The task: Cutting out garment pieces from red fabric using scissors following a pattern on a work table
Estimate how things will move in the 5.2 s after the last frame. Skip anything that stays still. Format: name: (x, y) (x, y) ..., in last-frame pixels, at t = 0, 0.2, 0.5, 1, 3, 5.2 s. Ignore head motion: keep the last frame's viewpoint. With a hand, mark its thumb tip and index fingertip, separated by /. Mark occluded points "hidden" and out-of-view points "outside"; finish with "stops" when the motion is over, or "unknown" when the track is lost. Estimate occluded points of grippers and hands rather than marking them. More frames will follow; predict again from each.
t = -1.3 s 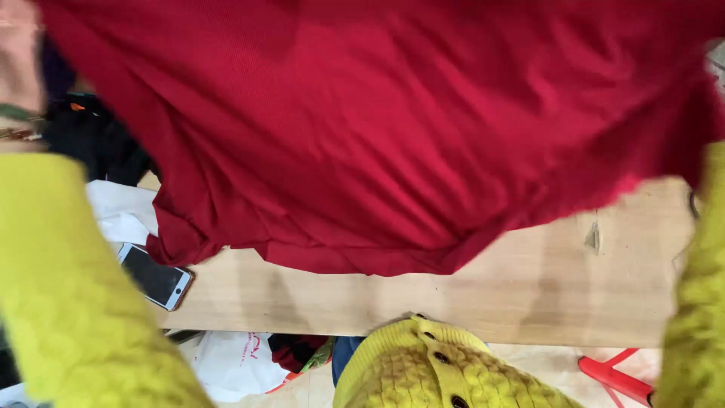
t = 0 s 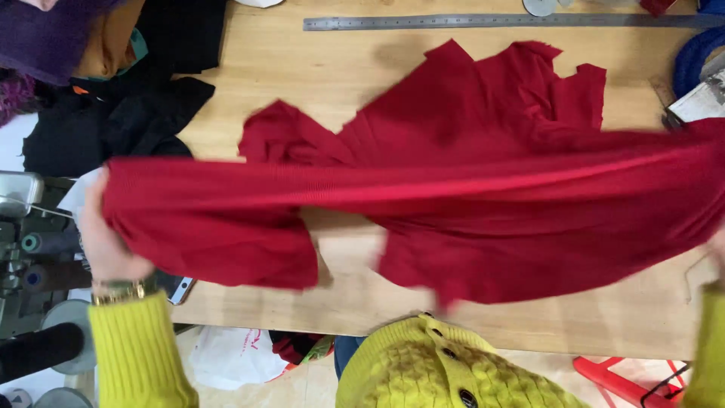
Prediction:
large red fabric piece: (442, 187) (434, 148) (444, 149) (452, 146) (442, 141) (483, 225)
left hand: (119, 170)/(136, 165) (154, 91)/(176, 82) (318, 182)/(296, 155) (388, 229)/(387, 229) unknown

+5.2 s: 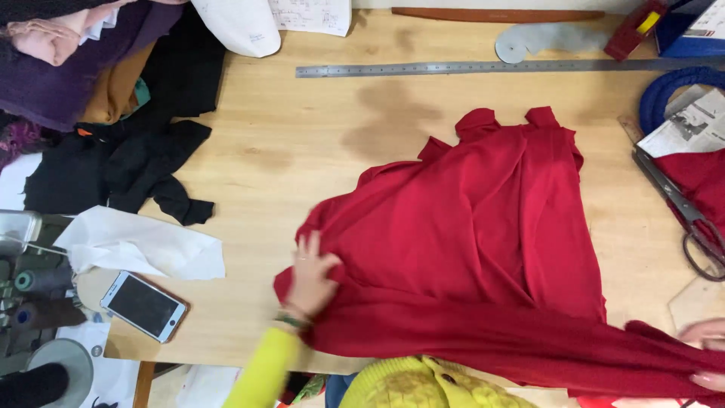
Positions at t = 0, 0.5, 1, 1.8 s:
large red fabric piece: (464, 255) (499, 93) (462, 134) (405, 185)
left hand: (330, 277)/(330, 260) (252, 56)/(246, 29) (111, 220)/(84, 197) (353, 273)/(349, 257)

